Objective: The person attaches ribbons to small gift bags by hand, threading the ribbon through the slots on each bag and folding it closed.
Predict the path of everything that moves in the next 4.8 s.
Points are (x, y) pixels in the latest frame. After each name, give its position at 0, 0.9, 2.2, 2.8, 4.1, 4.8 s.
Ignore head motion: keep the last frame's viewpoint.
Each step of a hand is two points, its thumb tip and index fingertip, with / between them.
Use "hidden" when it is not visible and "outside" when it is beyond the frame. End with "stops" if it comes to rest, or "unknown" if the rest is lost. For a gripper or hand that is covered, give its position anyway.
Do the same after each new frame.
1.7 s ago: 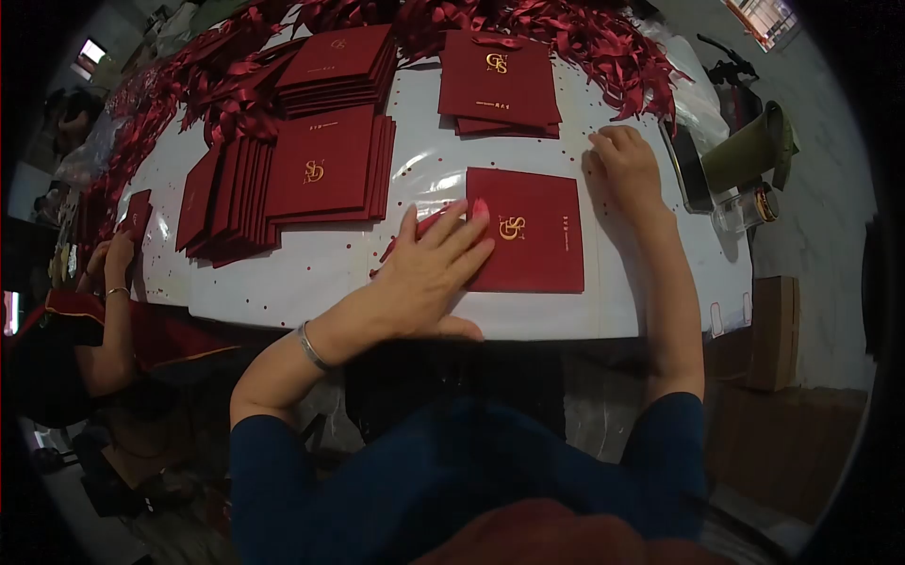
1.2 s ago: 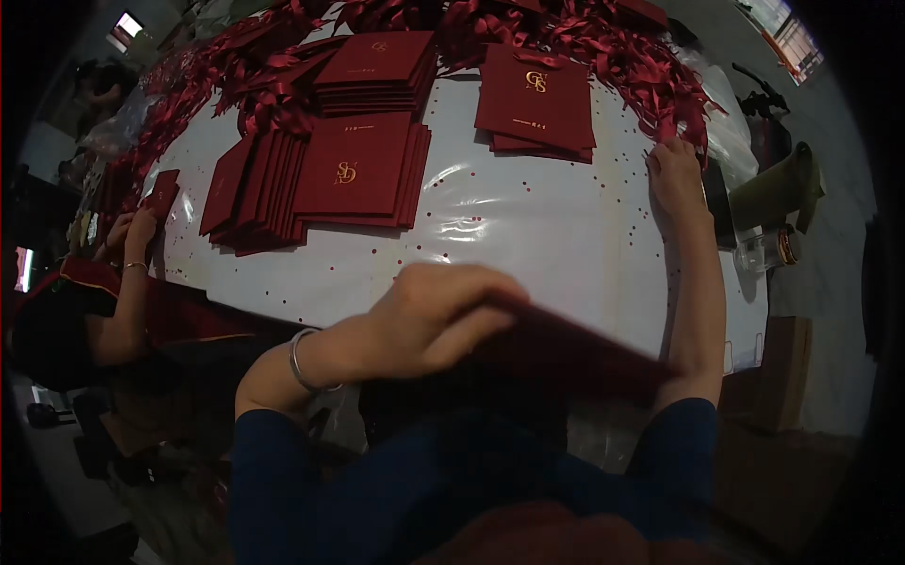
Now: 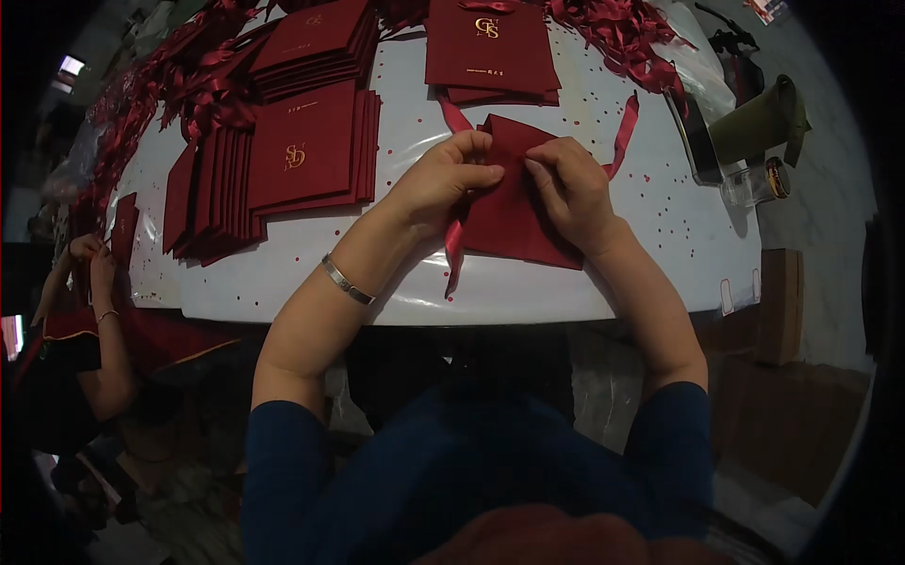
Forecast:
red gift bag with gold logo: (515, 198) (521, 211) (542, 282) (517, 241) (536, 189) (546, 186)
red satin ribbon: (622, 138) (598, 121) (607, 217) hidden (533, 154) (551, 157)
left hand: (500, 168)/(501, 147) (503, 169)/(503, 142) (529, 228)/(522, 206) (498, 181)/(497, 182) (498, 207)/(502, 197) (499, 205)/(510, 189)
right hand: (528, 167)/(533, 158) (506, 143)/(513, 138) (514, 208)/(515, 202) (417, 279)/(411, 277) (527, 193)/(525, 179) (524, 204)/(521, 191)

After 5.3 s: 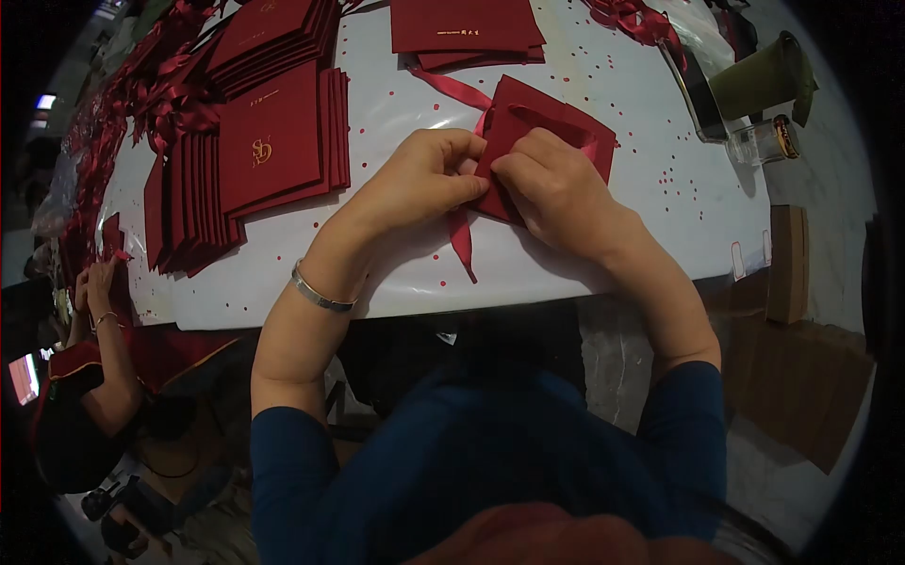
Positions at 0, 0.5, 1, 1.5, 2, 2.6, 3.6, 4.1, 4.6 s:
red gift bag with gold logo: (537, 153) (549, 191) (543, 185) (543, 182) (543, 156) (542, 176) (548, 162) (559, 175) (541, 178)
red satin ribbon: (552, 124) (508, 159) (520, 141) (529, 131) (546, 132) (550, 141) (542, 131) (548, 140) (520, 152)
left hand: (484, 186)/(494, 167) (489, 202)/(496, 189) (490, 199)/(497, 185) (489, 200)/(497, 182) (481, 194)/(494, 181) (496, 201)/(493, 196) (489, 199)/(508, 190) (504, 205)/(503, 196) (430, 209)/(424, 199)
right hand: (508, 184)/(507, 175) (508, 182)/(509, 176) (508, 175)/(509, 166) (515, 179)/(518, 170) (493, 191)/(490, 174) (517, 180)/(519, 178) (493, 185)/(514, 179) (504, 208)/(532, 196) (513, 211)/(531, 174)

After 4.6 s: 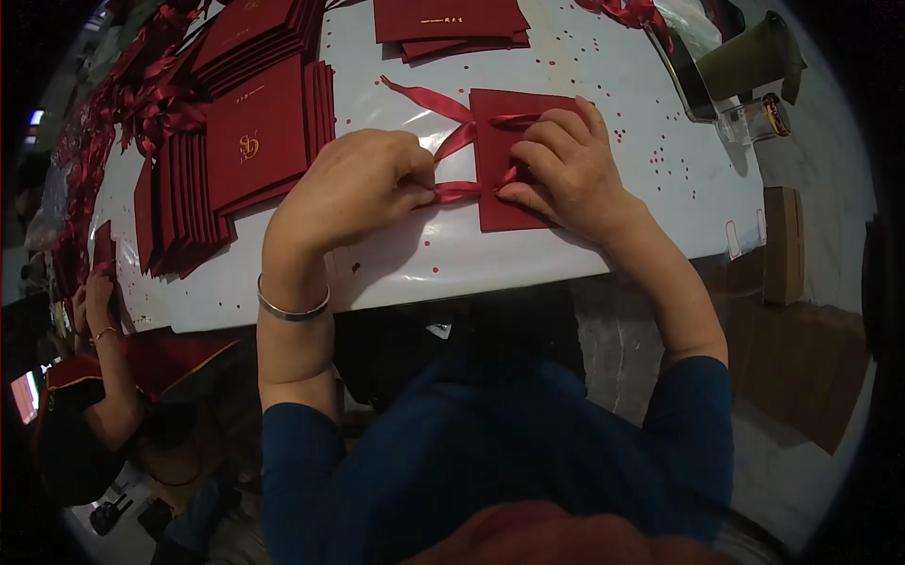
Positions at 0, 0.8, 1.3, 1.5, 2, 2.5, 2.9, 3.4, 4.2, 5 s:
red gift bag with gold logo: (532, 160) (530, 165) (531, 164) (531, 164) (531, 162) (533, 163) (534, 163) (477, 155) (462, 203) outside
red satin ribbon: (509, 134) (512, 152) (492, 162) (493, 161) (492, 159) (495, 158) (488, 158) (420, 145) (391, 202) (416, 4)
left hand: (421, 195)/(414, 185) (417, 163)/(410, 149) (410, 179)/(399, 170) (464, 236)/(447, 213) (379, 130)/(376, 116) (422, 197)/(419, 183) (378, 176)/(380, 167) (330, 140)/(325, 142) (324, 96)/(326, 89) (212, 76)/(221, 69)
right hand: (505, 194)/(522, 156) (530, 153)/(522, 126) (530, 152)/(524, 127) (529, 152)/(525, 128) (526, 153)/(524, 130) (526, 154)/(525, 130) (524, 158)/(525, 126) (517, 242)/(527, 117) (490, 300)/(481, 263) outside

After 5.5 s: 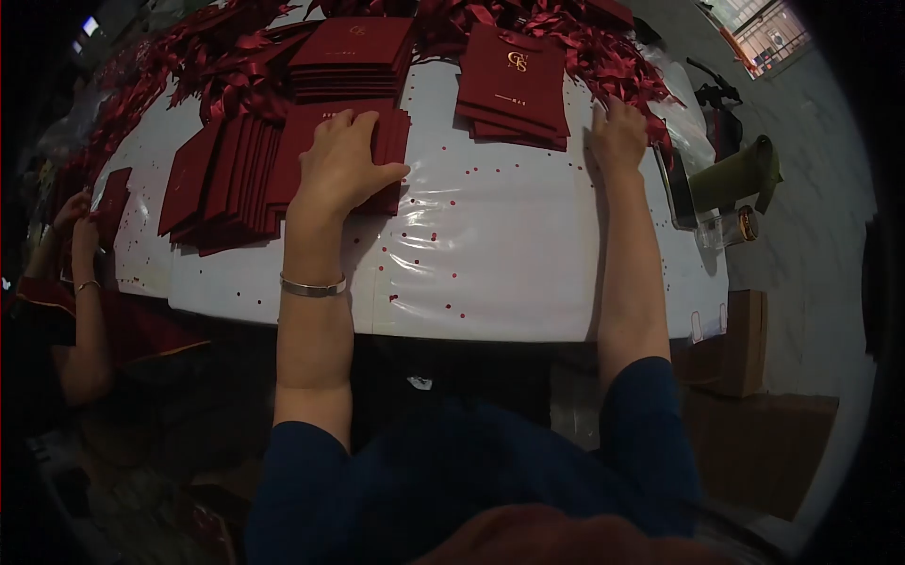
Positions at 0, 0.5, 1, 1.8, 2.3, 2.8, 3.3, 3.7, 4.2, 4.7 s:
red gift bag with gold logo: (325, 155) (335, 150) (414, 105) (506, 238) (504, 229) (515, 243) (515, 266) (529, 248) (546, 234) (544, 254)
red satin ribbon: hidden (628, 139) (589, 185) (580, 199) (565, 193) (536, 195) (528, 182) (551, 178) (573, 164) (536, 178)
left hand: (393, 166)/(365, 116) (372, 153)/(363, 131) (384, 132)/(397, 109) (497, 218)/(493, 172) (467, 205)/(454, 187) (497, 207)/(500, 200) (497, 208)/(505, 202) (482, 146)/(484, 150) (516, 195)/(517, 195) (518, 216)/(524, 215)
right hand: (593, 106)/(611, 101) (611, 169)/(611, 163) (632, 164)/(638, 165) (627, 145)/(627, 133) (575, 183)/(576, 181) (543, 207)/(535, 194) (538, 196)/(537, 182) (562, 178)/(560, 164) (578, 173)/(577, 160) (541, 188)/(548, 179)

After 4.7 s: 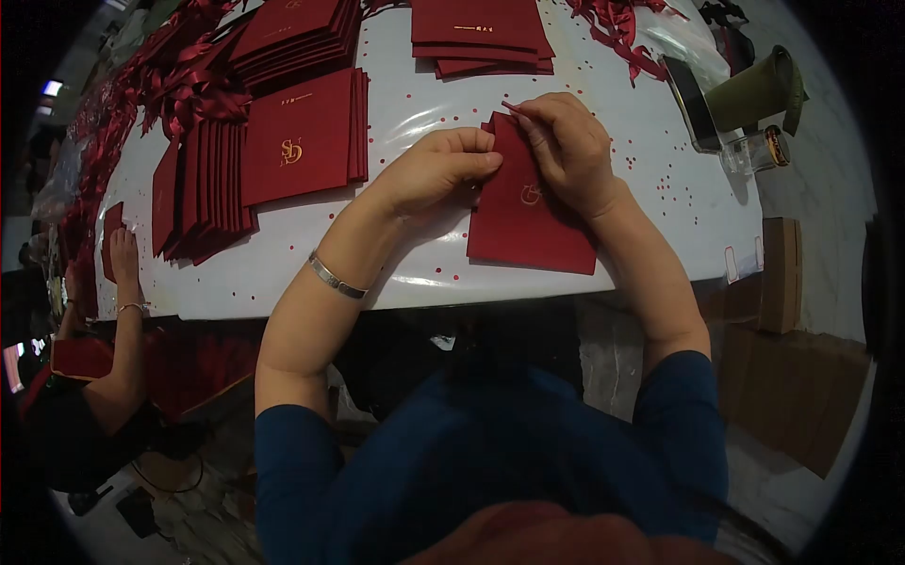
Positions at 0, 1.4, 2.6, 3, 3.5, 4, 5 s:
red gift bag with gold logo: (533, 198) (521, 196) (526, 191) (527, 185) (528, 186) (535, 151) (539, 159)
red satin ribbon: (512, 109) (525, 110) (532, 108) (525, 101) (497, 127) (518, 98) (548, 122)
left hand: (498, 158)/(506, 155) (493, 149)/(508, 139) (483, 154)/(499, 140) (472, 155)/(494, 146) (416, 128)/(413, 123) (394, 113)/(387, 111) (465, 140)/(467, 127)
right hand: (521, 120)/(525, 108) (508, 144)/(503, 134) (492, 144)/(492, 134) (496, 152)/(510, 152) (503, 153)/(509, 145) (621, 109)/(618, 96) (623, 192)/(629, 186)

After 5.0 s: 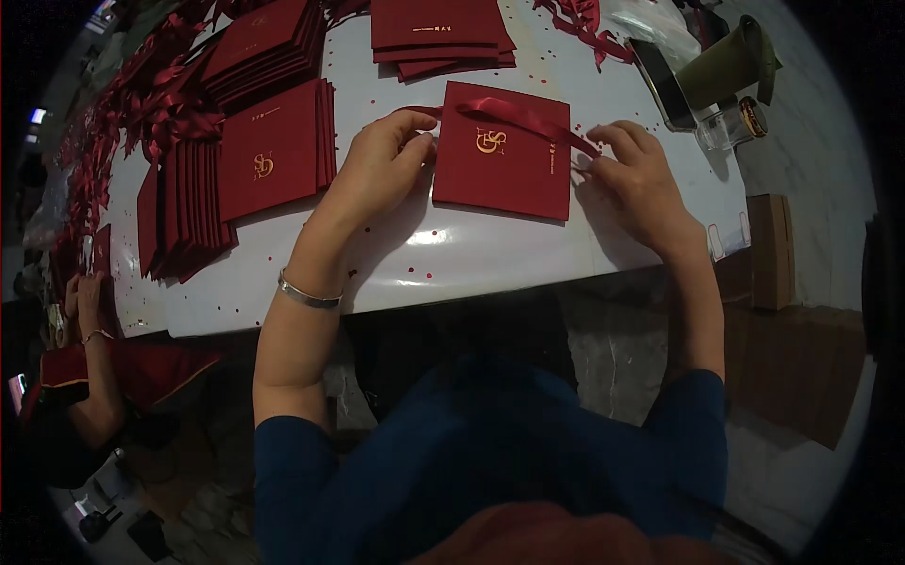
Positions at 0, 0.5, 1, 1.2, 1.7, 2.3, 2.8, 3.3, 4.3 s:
red satin ribbon: (509, 113) (481, 108) (477, 116) (480, 109) (487, 107) (491, 112) (492, 101) (485, 113) (497, 130)
left hand: (427, 138)/(430, 125) (458, 165)/(459, 145) (464, 188)/(449, 192) (462, 180)/(451, 179) (459, 170)/(459, 172) (462, 172)/(468, 170) (456, 170)/(468, 167) (458, 185)/(459, 176) (436, 186)/(421, 160)
right hand: (592, 175)/(597, 169) (490, 149)/(497, 148) (495, 151)/(487, 143) (492, 144)/(490, 134) (489, 163)/(478, 152) (485, 171)/(473, 159) (480, 158)/(486, 150) (480, 187)/(490, 177) (522, 156)/(511, 97)

